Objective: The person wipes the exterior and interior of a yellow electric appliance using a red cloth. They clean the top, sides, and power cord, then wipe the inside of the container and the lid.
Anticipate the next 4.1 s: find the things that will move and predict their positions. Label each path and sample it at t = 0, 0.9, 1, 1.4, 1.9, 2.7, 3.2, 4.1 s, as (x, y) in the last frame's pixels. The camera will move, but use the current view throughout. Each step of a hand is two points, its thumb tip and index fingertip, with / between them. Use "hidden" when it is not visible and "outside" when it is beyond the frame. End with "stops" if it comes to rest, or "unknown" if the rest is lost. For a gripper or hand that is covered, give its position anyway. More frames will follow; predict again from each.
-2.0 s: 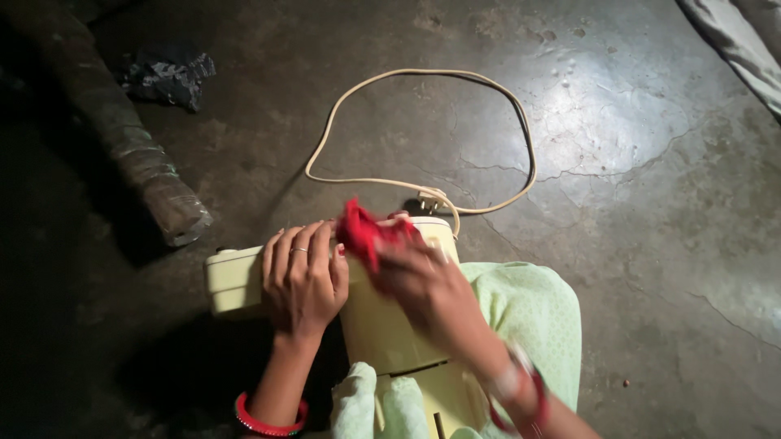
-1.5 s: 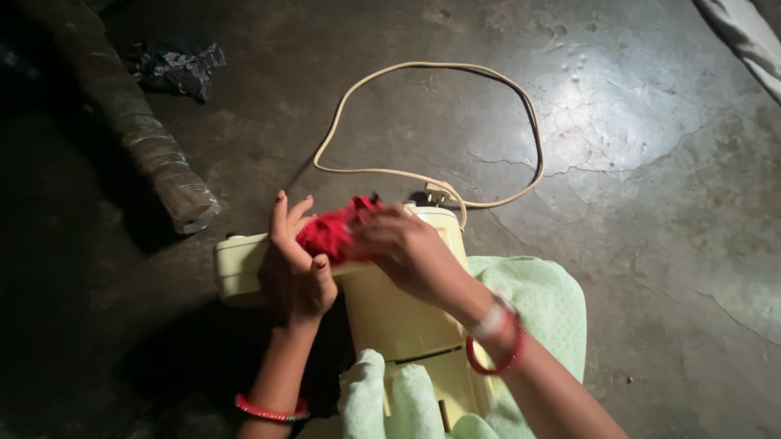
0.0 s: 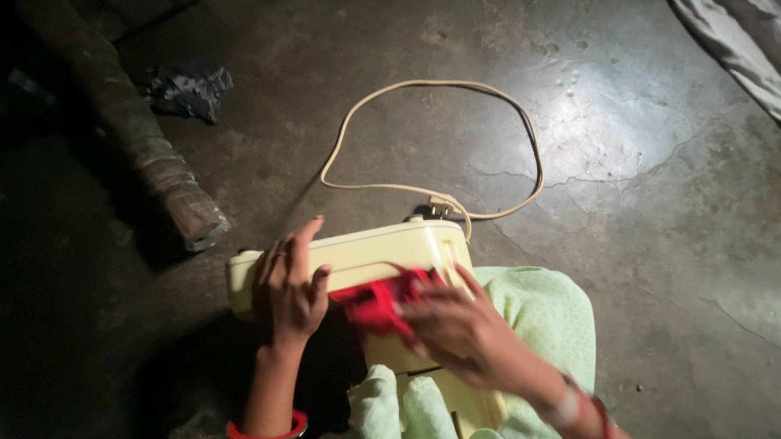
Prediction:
yellow electric mixer base: (390, 305) (397, 306) (398, 305) (397, 301) (398, 306) (392, 289) (390, 285) (375, 259)
red cloth: (384, 302) (437, 247) (435, 228) (446, 229) (453, 242) (429, 268) (424, 213) (439, 275)
left hand: (331, 258)/(320, 220) (384, 240)/(370, 221) (383, 239)/(370, 223) (383, 238)/(371, 221) (385, 240)/(372, 222) (364, 210)/(363, 206) (359, 193)/(360, 194) (361, 159)/(360, 162)
right hand: (421, 352)/(419, 346) (462, 287)/(449, 258) (458, 273)/(445, 240) (452, 266)/(452, 244) (453, 286)/(456, 272) (432, 296)/(414, 273) (438, 220)/(419, 198) (434, 324)/(430, 254)

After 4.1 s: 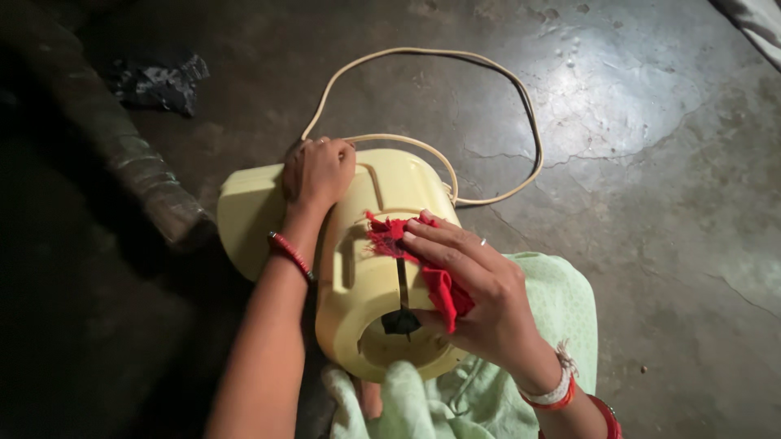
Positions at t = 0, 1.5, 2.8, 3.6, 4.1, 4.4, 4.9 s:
yellow electric mixer base: (366, 250) (357, 199) (348, 207) (316, 231) (330, 206) (337, 204) (329, 204)
red cloth: (421, 262) (450, 200) (429, 242) (339, 226) (334, 213) (300, 232) (321, 166)
left hand: (344, 147)/(344, 151) (383, 76)/(360, 112) (299, 151)/(303, 124) (324, 244)/(301, 186) (322, 198)/(301, 160) (297, 209)/(284, 165) (308, 146)/(310, 106)
right hand: (419, 313)/(409, 241) (453, 198)/(458, 163) (418, 271)/(435, 237) (396, 199)/(401, 160) (408, 197)/(396, 178) (410, 203)/(396, 180) (407, 204)/(394, 184)

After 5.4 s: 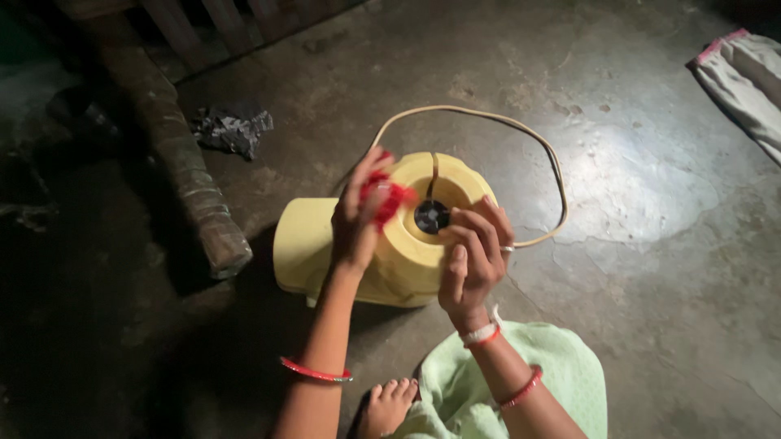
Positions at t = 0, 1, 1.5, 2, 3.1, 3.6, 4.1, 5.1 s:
red cloth: (382, 195) (367, 272) (355, 270) (326, 227) (313, 213) (305, 278) (334, 300) (451, 176)
left hand: (376, 191)/(374, 156) (373, 269)/(358, 241) (366, 270)/(349, 237) (333, 213)/(317, 184) (310, 192)/(300, 200) (308, 260)/(299, 271) (323, 261)/(305, 266) (449, 159)/(431, 140)
right hand: (455, 249)/(444, 233) (465, 254)/(450, 236) (462, 246)/(449, 234) (458, 250)/(446, 231) (460, 253)/(447, 233) (461, 254)/(451, 236) (461, 250)/(451, 234) (435, 176)/(445, 144)

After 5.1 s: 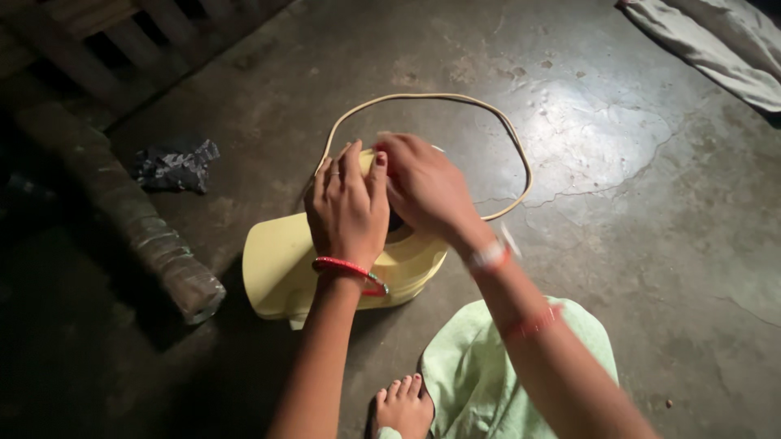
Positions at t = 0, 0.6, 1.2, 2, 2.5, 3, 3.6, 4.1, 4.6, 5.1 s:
yellow electric mixer base: (356, 244) (357, 245) (357, 244) (357, 242) (362, 245) (371, 240) stops
red cloth: (390, 171) (433, 232) (415, 145) (395, 156) (431, 273) (444, 248) (455, 230) (450, 203) (388, 296) (420, 164)
left hand: (379, 156)/(359, 139) (370, 158)/(351, 151) (367, 159)/(351, 153) (370, 161)/(353, 153) (369, 160)/(353, 152) (375, 179)/(356, 149) (373, 184)/(358, 152) (375, 185)/(358, 153) (371, 179)/(356, 148) (369, 183)/(355, 155)
right hand: (374, 175)/(377, 139) (415, 237)/(454, 204) (396, 143)/(395, 159) (374, 147)/(366, 150) (452, 256)/(456, 221) (443, 280)/(453, 273) (458, 275)/(474, 238) (459, 219)/(445, 198) (389, 323)/(405, 302) (438, 164)/(408, 173)

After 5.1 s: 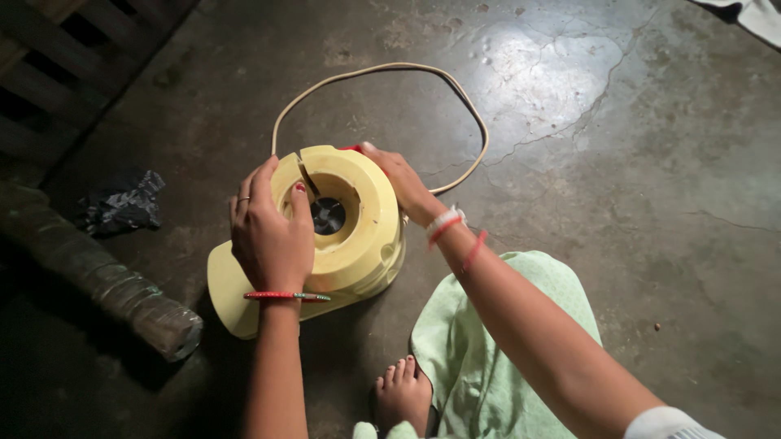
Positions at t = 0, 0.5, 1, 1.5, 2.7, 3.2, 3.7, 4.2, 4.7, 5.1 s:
yellow electric mixer base: (315, 244) (308, 242) (307, 246) (304, 242) (307, 244) (305, 250) (299, 261) (300, 273) (311, 251) (344, 240)
red cloth: (356, 150) (396, 252) (390, 215) (383, 177) (405, 241) (384, 300) (395, 294) (358, 314) (225, 235) (315, 209)
left hand: (297, 186)/(275, 159) (294, 186)/(268, 156) (296, 187)/(272, 160) (295, 185)/(269, 157) (293, 188)/(269, 159) (293, 192)/(267, 161) (267, 220)/(245, 191) (375, 342)/(356, 295) (192, 254)/(187, 214) (319, 212)/(312, 174)
right hand: (374, 145)/(348, 162) (392, 257)/(398, 227) (385, 176)/(366, 180) (402, 187)/(379, 172) (412, 243)/(400, 231) (380, 317)/(381, 281) (404, 305)/(405, 302) (379, 297)/(357, 292) (352, 214)/(348, 145) (413, 222)/(419, 151)

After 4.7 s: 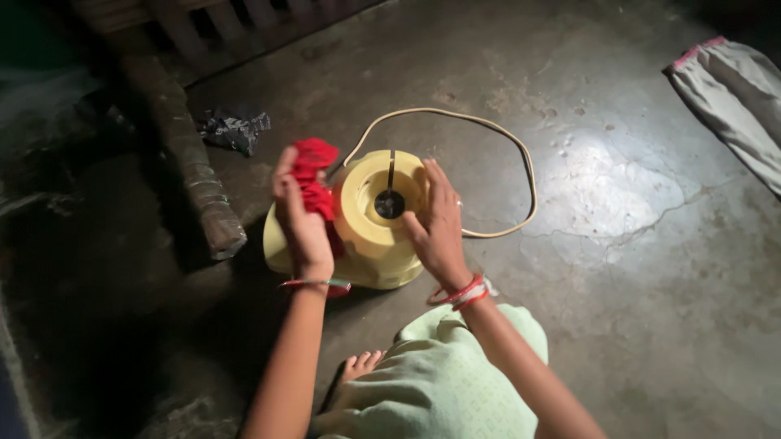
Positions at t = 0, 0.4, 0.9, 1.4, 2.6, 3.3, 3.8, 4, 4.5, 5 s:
yellow electric mixer base: (364, 226) (392, 229) (413, 288) (413, 308) (414, 320) (414, 324) (379, 315) stops
red cloth: (314, 183) (383, 197) (422, 260) (418, 260) (381, 274) (479, 243) (428, 270) (403, 239) (427, 271) (447, 281)
left hand: (288, 184)/(296, 156) (385, 200)/(393, 171) (445, 268)/(467, 254) (448, 270)/(467, 256) (420, 271)/(432, 263) (479, 236)/(483, 200) (363, 243)/(361, 238) (356, 247)/(360, 242) stops
right hand: (405, 215)/(429, 164) (447, 244)/(477, 193) (493, 338)/(501, 297) (489, 348)/(502, 314) (493, 387)/(479, 336) (507, 221)/(452, 221) (415, 315)/(395, 272) (384, 274)/(373, 241) (424, 316)/(402, 284) (443, 320)/(416, 286)

